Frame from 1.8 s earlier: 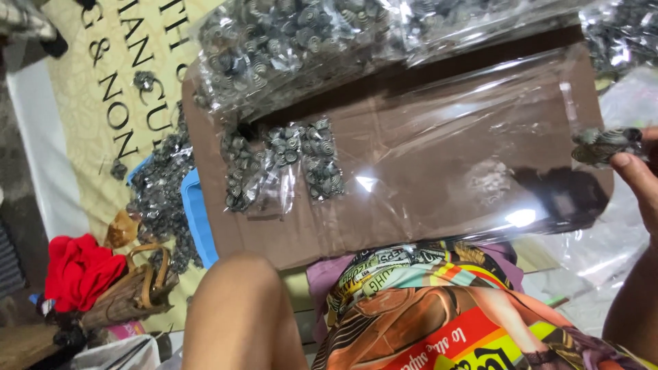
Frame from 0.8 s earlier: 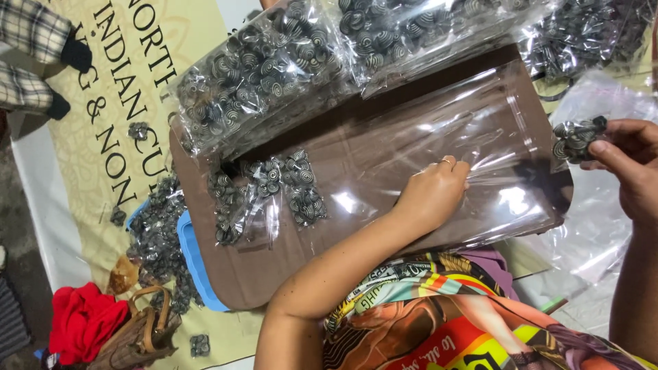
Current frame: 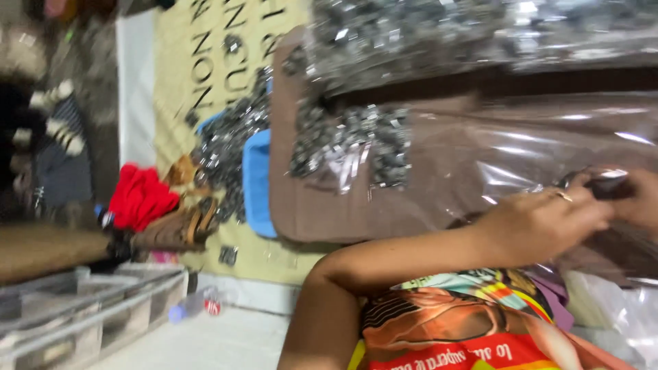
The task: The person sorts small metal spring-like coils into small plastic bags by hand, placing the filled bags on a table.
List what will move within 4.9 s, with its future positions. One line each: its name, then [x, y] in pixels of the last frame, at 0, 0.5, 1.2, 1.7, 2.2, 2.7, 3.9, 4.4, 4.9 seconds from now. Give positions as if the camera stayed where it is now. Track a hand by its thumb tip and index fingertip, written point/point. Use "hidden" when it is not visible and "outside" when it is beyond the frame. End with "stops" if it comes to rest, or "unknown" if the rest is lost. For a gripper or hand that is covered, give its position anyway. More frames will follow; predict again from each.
small packet of dark spiral coils: [598, 185] [501, 197] [388, 239] [362, 237] [359, 236] [307, 242] [285, 239] [304, 261] [304, 261]
small packet of dark spiral coils: hidden hidden hidden hidden hidden hidden hidden [306, 132] [329, 164]
large clear plastic bag: [519, 175] [468, 178] [478, 189] [457, 208] [444, 207] [424, 211] [423, 203] [443, 238] [443, 238]
left hand: [600, 223]/[605, 214] [397, 245]/[388, 203] [397, 252]/[382, 204] [392, 258]/[375, 204] [387, 242]/[363, 201] [381, 242]/[359, 202] [380, 242]/[367, 212] [307, 159]/[306, 148] [323, 137]/[328, 137]
right hand: [587, 214]/[578, 179] [531, 181]/[538, 174] [493, 228]/[449, 207] [480, 238]/[442, 215] [476, 243]/[433, 228] [420, 238]/[399, 225] [416, 241]/[383, 214] unknown

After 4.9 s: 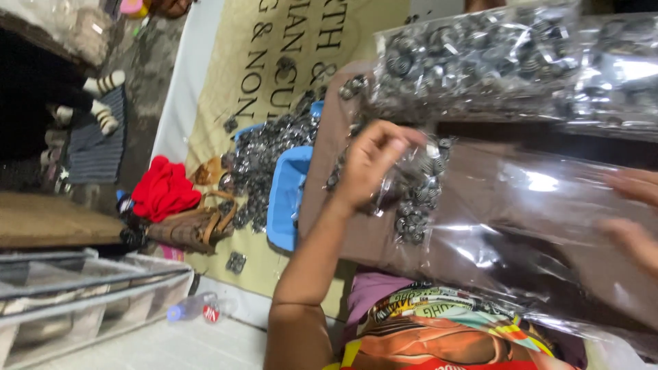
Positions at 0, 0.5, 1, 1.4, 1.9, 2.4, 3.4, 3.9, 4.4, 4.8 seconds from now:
small packet of dark spiral coils: [403, 170] [485, 192] [495, 188] [494, 183] [492, 180] [490, 179] [492, 184] [631, 262] outside [617, 278]
large clear plastic bag: [529, 221] [529, 221] [529, 221] [529, 221] [529, 221] [529, 221] [529, 221] [529, 221] [601, 244] [629, 246]
left hand: [404, 143]/[410, 143] [485, 204]/[489, 171] [478, 195]/[481, 185] [475, 195]/[478, 186] [474, 189]/[472, 182] [476, 195]/[468, 168] [469, 190]/[462, 156] [528, 258]/[545, 224] [575, 269]/[571, 264] [620, 296]/[610, 278]
right hand: [574, 232]/[580, 169] [506, 193]/[512, 190] [509, 196]/[512, 194] [507, 199]/[508, 196] [512, 192]/[514, 194] [510, 193]/[523, 155] [505, 199]/[519, 168] unknown

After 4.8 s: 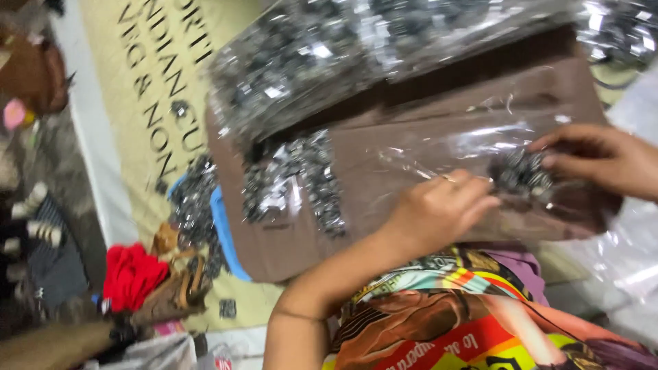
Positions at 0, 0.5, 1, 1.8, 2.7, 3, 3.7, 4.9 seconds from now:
small packet of dark spiral coils: [521, 173] [403, 189] [381, 188] [356, 240] [356, 240] [356, 240] [359, 227] [344, 248]
large clear plastic bag: [447, 170] [406, 183] [391, 198] [394, 201] [395, 201] [394, 202] [409, 195] [394, 211]
left hand: [497, 202]/[486, 189] [336, 232]/[326, 211] [348, 230]/[336, 205] [365, 257]/[343, 227] [367, 257]/[341, 228] [369, 260]/[339, 229] [366, 255]/[338, 223] [371, 264]/[338, 226]
right hand: [545, 164]/[530, 151] [423, 178]/[409, 173] [402, 172]/[391, 164] [414, 237]/[378, 241] [396, 236]/[370, 234] [393, 241]/[374, 230] [385, 241]/[367, 212] [387, 255]/[353, 243]

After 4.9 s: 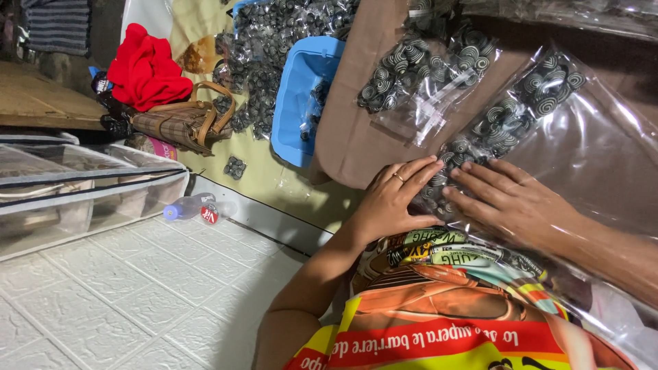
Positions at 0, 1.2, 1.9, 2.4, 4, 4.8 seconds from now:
small packet of dark spiral coils: [437, 192] [410, 194] [417, 184] [437, 174] [503, 241] [503, 241]
small packet of dark spiral coils: hidden hidden hidden hidden [401, 47] [417, 27]
large clear plastic bag: [555, 190] [534, 188] [543, 185] [565, 181] [627, 187] outside
left hand: [441, 221]/[440, 164] [442, 218]/[431, 157] [426, 210]/[417, 149] [426, 209]/[418, 150] [482, 232]/[504, 189] [417, 31]/[424, 29]

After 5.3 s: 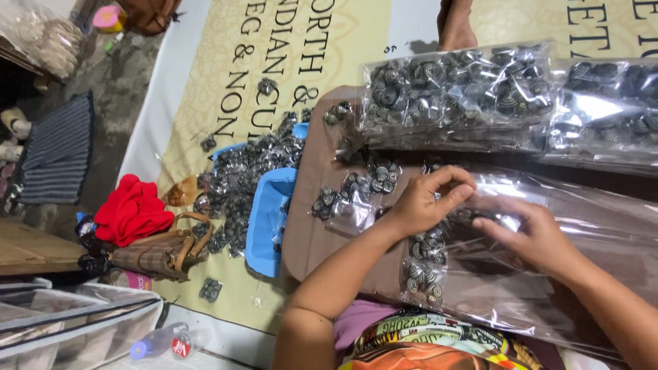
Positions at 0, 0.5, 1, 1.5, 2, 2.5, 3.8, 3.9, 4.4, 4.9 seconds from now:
small packet of dark spiral coils: [463, 211] [473, 203] [472, 209] [479, 206] [485, 201] [484, 213] [480, 207] [480, 207] [478, 215] [487, 202]
left hand: [468, 190]/[474, 188] [470, 199]/[467, 167] [466, 198]/[467, 190] [468, 208]/[471, 176] [473, 206]/[473, 182] [475, 203]/[480, 194] [463, 184]/[477, 183] [461, 182]/[478, 182] [471, 196]/[471, 192] [474, 209]/[479, 186]
right hand: [477, 227]/[472, 202] [483, 217]/[477, 197] [487, 212]/[484, 204] [499, 207]/[492, 203] [505, 200]/[498, 195] [501, 202]/[496, 198] [503, 209]/[492, 200] [506, 209]/[493, 200] [495, 208]/[491, 193] [515, 204]/[499, 202]

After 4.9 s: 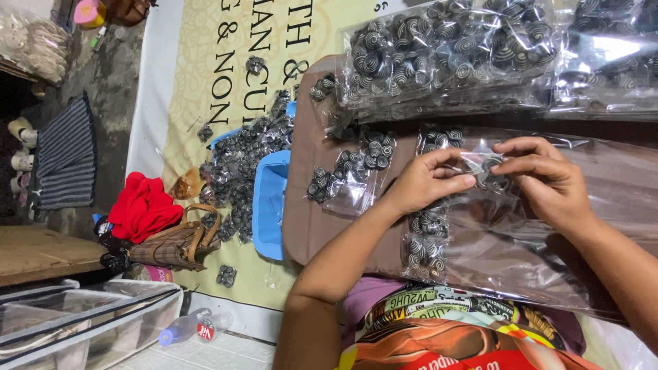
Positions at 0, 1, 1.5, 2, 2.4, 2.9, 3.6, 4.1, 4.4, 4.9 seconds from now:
small packet of dark spiral coils: [485, 173] [474, 171] [657, 212] outside outside [601, 203] [529, 161] [496, 146] [492, 139] [484, 138]
large clear plastic bag: [535, 226] [535, 226] [535, 226] [537, 202] [559, 205] [554, 209] [540, 209] stops
left hand: [470, 182]/[475, 155] [466, 177]/[466, 156] [531, 191]/[535, 164] [613, 243]/[625, 233] outside [580, 253]/[590, 216] [445, 223]/[439, 170] [443, 226]/[440, 172] stops
right hand: [516, 171]/[497, 171] [490, 187]/[490, 155] unknown

